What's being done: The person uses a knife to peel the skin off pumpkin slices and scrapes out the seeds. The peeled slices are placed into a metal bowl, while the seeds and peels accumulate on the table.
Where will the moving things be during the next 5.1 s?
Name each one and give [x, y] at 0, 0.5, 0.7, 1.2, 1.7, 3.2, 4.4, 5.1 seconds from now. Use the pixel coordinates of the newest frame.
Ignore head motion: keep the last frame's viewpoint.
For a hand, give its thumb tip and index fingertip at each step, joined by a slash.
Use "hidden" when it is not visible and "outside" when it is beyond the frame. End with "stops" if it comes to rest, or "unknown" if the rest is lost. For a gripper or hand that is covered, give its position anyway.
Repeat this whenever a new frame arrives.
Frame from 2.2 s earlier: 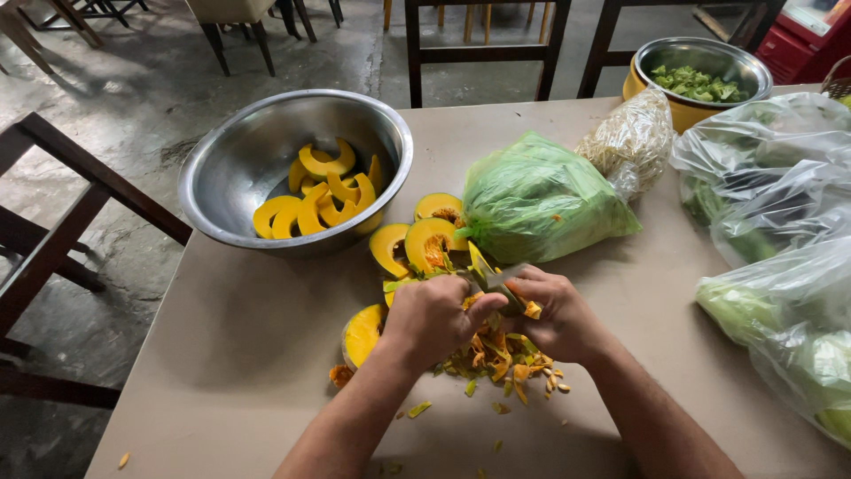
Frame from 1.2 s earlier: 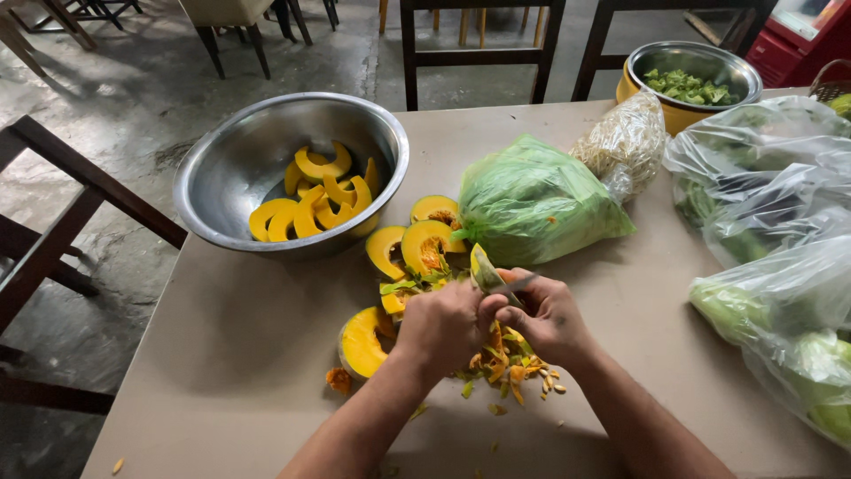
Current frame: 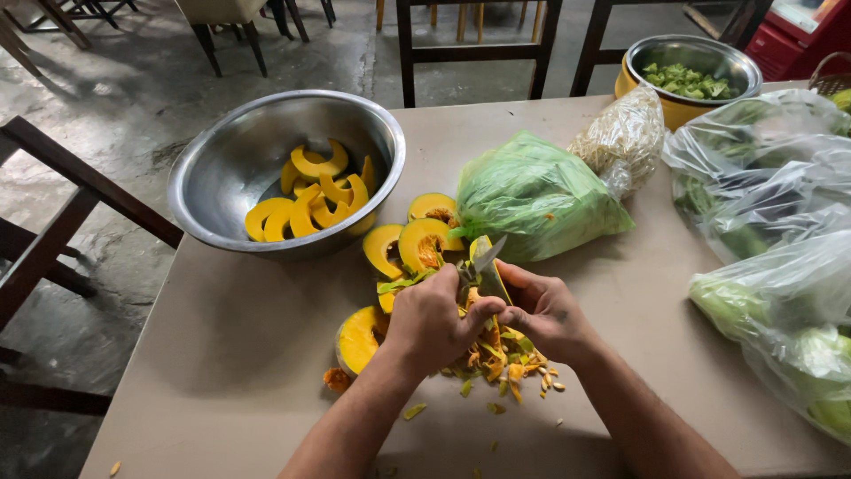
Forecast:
small knife with black handle: [483, 261] [505, 285] [501, 286] [503, 277] [509, 296] [513, 278] [524, 289] [531, 302]
thin crescent pumpkin slice: [488, 271] [489, 267] [490, 269] [492, 278] [507, 273] [519, 278] [521, 281] [526, 282]
left hand: [502, 304]/[454, 300] [501, 296]/[463, 315] [490, 291]/[459, 321] [519, 319]/[468, 311] [512, 311]/[475, 325] [541, 328]/[484, 312] [543, 330]/[496, 315] [534, 323]/[499, 308]
right hand: [492, 314]/[480, 265] [495, 317]/[489, 263] [533, 286]/[501, 266] [504, 278]/[502, 297] [513, 286]/[521, 296] [519, 279]/[500, 279] [524, 271]/[496, 280] [536, 264]/[512, 271]

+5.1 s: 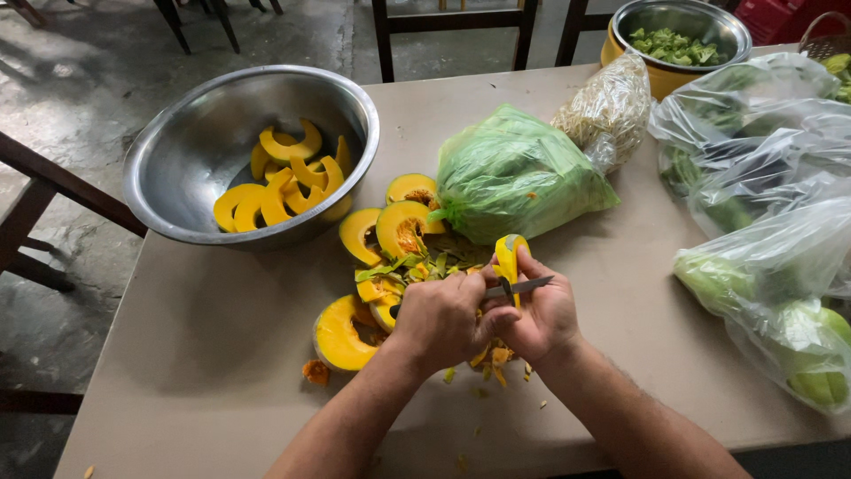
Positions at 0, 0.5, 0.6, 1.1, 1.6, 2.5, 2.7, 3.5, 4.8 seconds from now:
small knife with black handle: [512, 289] [460, 263] [454, 257] [436, 250] [424, 251] [460, 269] [464, 272] [458, 276] [463, 267]
thin crescent pumpkin slice: [508, 266] [511, 248] [510, 247] [506, 260] [492, 273] [481, 289] [481, 288] [476, 280] [471, 257]
left hand: [514, 310]/[479, 296] [446, 266]/[443, 294] [456, 273]/[423, 298] [412, 240]/[405, 302] [459, 290]/[414, 284] [493, 323]/[438, 296] [493, 320]/[438, 297] [469, 281]/[442, 311] [481, 293]/[439, 288]
right hand: [518, 247]/[493, 255] [520, 246]/[504, 247] [518, 248]/[504, 244] [489, 315]/[484, 276] [504, 321]/[484, 302] [501, 334]/[500, 327] [506, 333]/[501, 323] [486, 333]/[493, 316] [473, 313]/[489, 294]

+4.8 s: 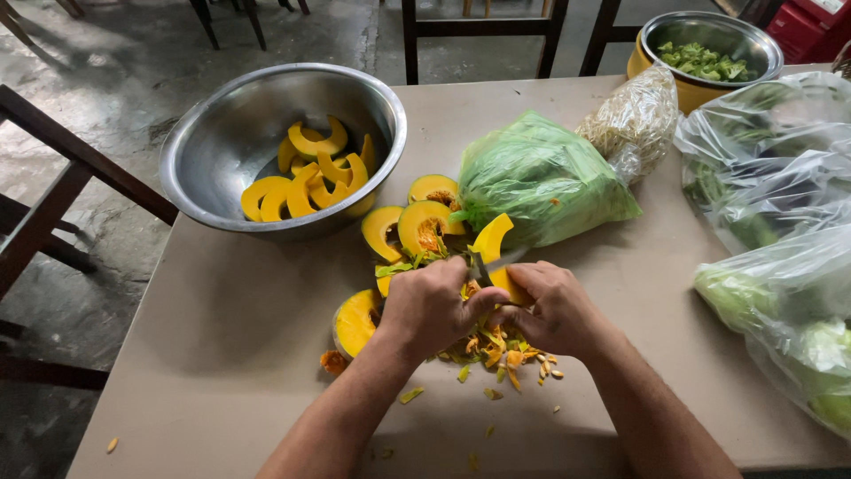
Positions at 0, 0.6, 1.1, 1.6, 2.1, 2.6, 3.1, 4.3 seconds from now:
small knife with black handle: [487, 267] [470, 254] [490, 266] [496, 272] [466, 254] [456, 249] [468, 256] [471, 254]
left hand: [505, 293]/[461, 287] [510, 302]/[450, 283] [506, 295]/[457, 287] [508, 293]/[461, 289] [447, 257]/[436, 291] [496, 296]/[439, 288] [499, 290]/[447, 293] [502, 288]/[450, 288]
right hand: [493, 313]/[509, 296] [497, 305]/[494, 283] [500, 303]/[499, 284] [490, 308]/[506, 302] [484, 295]/[488, 264] [496, 308]/[487, 295] [502, 306]/[487, 301] [497, 302]/[492, 282]

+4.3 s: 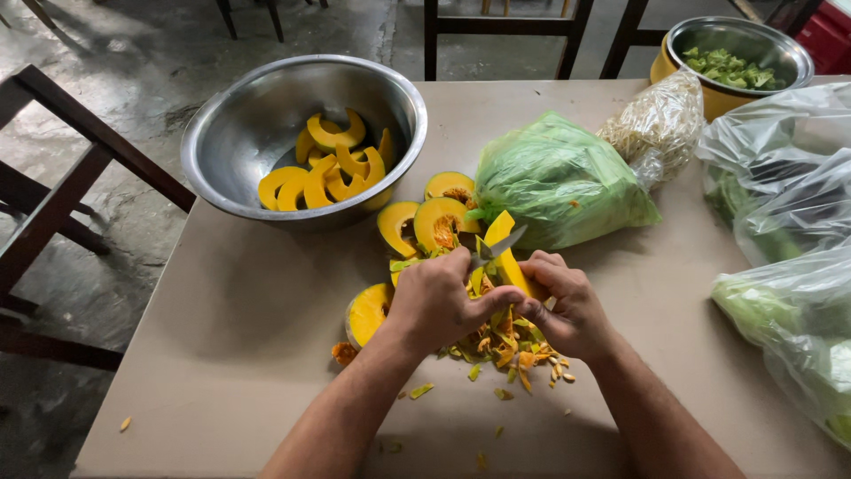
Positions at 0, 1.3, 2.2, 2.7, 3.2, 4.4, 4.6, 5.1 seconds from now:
small knife with black handle: [492, 251] [518, 268] [473, 246] [433, 251] [374, 213] [457, 224] [475, 240] [487, 240]
thin crescent pumpkin slice: [505, 255] [510, 247] [549, 230] [359, 138] [325, 180] stops
thick pumpkin slice with green skin: [368, 315] [368, 315] [368, 315] [368, 315] [382, 328] [538, 245] [549, 249] [542, 256]
left hand: [523, 287]/[468, 285] [516, 285]/[480, 290] [457, 234]/[453, 275] [454, 249]/[418, 263] [367, 218]/[350, 239] [447, 236]/[445, 249] [457, 256]/[471, 236] [457, 276]/[479, 237]
right hand: [516, 301]/[510, 282] [516, 286]/[503, 268] [547, 263]/[540, 242] [356, 192]/[375, 169] [390, 387]/[381, 333] [606, 223]/[517, 224] [614, 226]/[532, 229] [590, 231]/[536, 229]

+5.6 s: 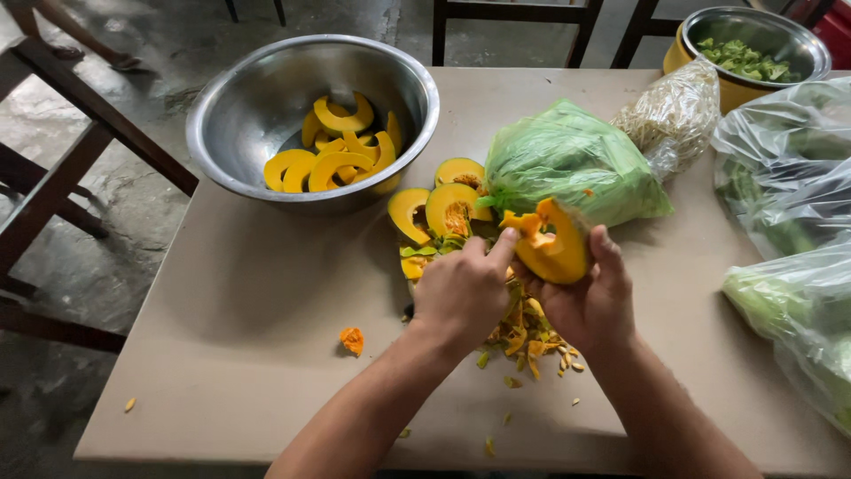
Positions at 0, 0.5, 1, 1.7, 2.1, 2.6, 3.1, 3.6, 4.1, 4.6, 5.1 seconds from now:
small knife with black handle: [512, 237] [516, 238] [536, 246] [545, 256] [550, 260] [532, 294] [542, 270] [465, 266] [459, 239] [453, 214] [497, 233]
thick pumpkin slice with green skin: [552, 247] [557, 246] [568, 242] [573, 238] [566, 238] [560, 237] [551, 243] [560, 232] [546, 280] [536, 270] [549, 270]
left hand: [486, 272]/[514, 227] [492, 272]/[516, 230] [505, 266]/[526, 247] [528, 272]/[549, 253] [539, 267]/[552, 251] [542, 269]/[556, 251] [543, 264]/[554, 248] [467, 225]/[482, 204] [501, 232]/[498, 220] [495, 228]/[490, 223] [507, 260]/[490, 274]
right hand: [606, 225]/[549, 220] [608, 229]/[561, 214] [621, 225]/[571, 212] [632, 220]/[579, 206] [614, 221]/[564, 207] [618, 223]/[557, 213] [606, 206]/[528, 220] [602, 233]/[578, 207] [511, 351]/[578, 220] [574, 281]/[514, 258] [559, 322]/[537, 271]

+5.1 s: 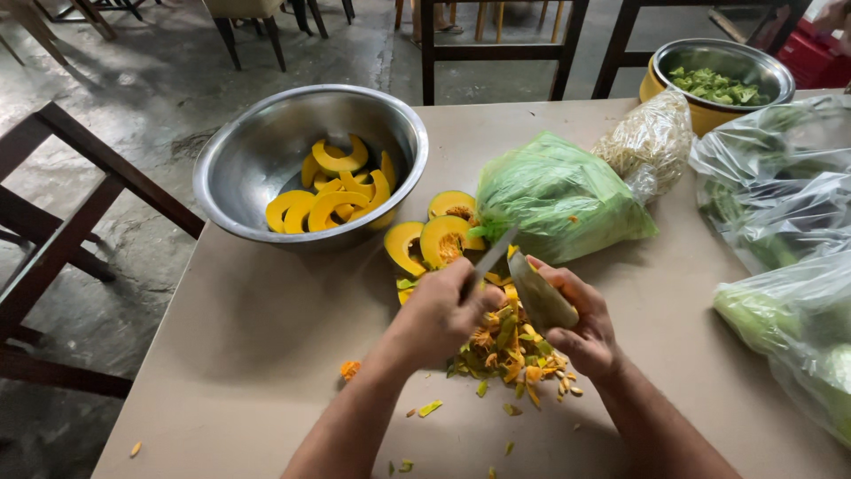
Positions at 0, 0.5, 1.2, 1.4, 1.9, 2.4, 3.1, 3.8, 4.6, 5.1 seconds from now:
small knife with black handle: [487, 262] [499, 271] [506, 275] [509, 275] [506, 272] [521, 279] [522, 272] [503, 274] [529, 278] [523, 275]
left hand: [497, 287]/[483, 302] [538, 327]/[481, 313] [539, 325]/[482, 320] [539, 317]/[482, 320] [545, 323]/[488, 310] [538, 309]/[490, 310] [547, 316]/[493, 313] [548, 332]/[486, 315] [557, 321]/[497, 322] [559, 318]/[502, 303]
right hand: [550, 346]/[527, 296] [556, 356]/[531, 315] [559, 351]/[533, 319] [562, 351]/[533, 317] [554, 326]/[538, 306] [553, 307]/[523, 294] [564, 315]/[525, 295] [571, 280]/[531, 288] [564, 298]/[564, 274] [573, 275]/[539, 273]

